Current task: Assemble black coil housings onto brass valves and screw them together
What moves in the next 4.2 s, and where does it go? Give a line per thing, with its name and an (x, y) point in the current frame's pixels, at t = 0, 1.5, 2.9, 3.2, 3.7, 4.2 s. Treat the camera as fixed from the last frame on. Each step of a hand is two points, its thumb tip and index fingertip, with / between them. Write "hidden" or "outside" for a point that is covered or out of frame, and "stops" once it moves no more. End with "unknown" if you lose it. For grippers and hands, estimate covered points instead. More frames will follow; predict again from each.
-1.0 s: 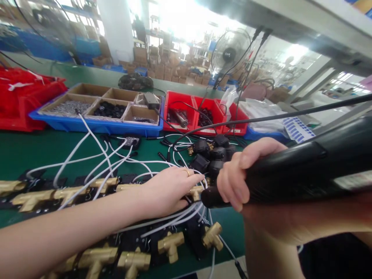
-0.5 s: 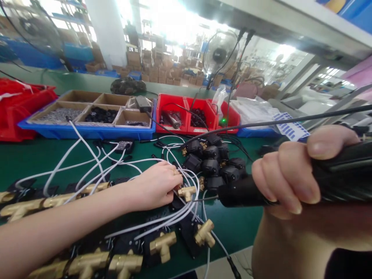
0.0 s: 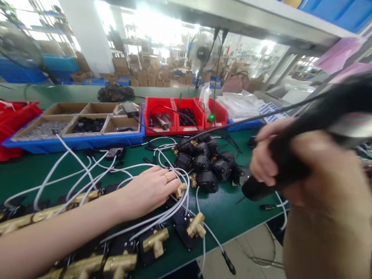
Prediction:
black electric screwdriver with yellow hook: (302, 147) (224, 197) (221, 201) (217, 195) (217, 199) (211, 203)
bunch of white cables: (171, 211) (186, 211) (186, 208) (185, 210) (186, 212) (183, 213)
left hand: (167, 190)/(172, 193) (169, 194)/(176, 188) (175, 183)/(179, 189) (175, 182)/(181, 185) (184, 185)/(187, 185) (188, 180)/(189, 181)
right hand: (277, 145)/(259, 144) (201, 197)/(198, 181) (201, 198)/(196, 183) (198, 201)/(195, 186) (198, 207)/(196, 188) (197, 211)/(197, 194)

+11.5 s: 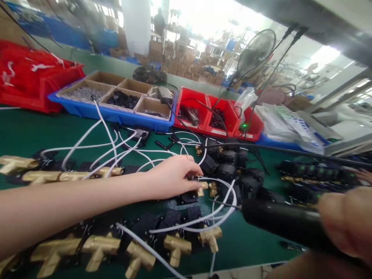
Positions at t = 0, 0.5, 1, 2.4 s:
brass valve with black coil housing: (198, 190) (204, 196) (204, 197) (209, 191)
left hand: (199, 186)/(202, 179) (199, 191)/(209, 188) (199, 188)/(208, 188) (201, 184)/(207, 185)

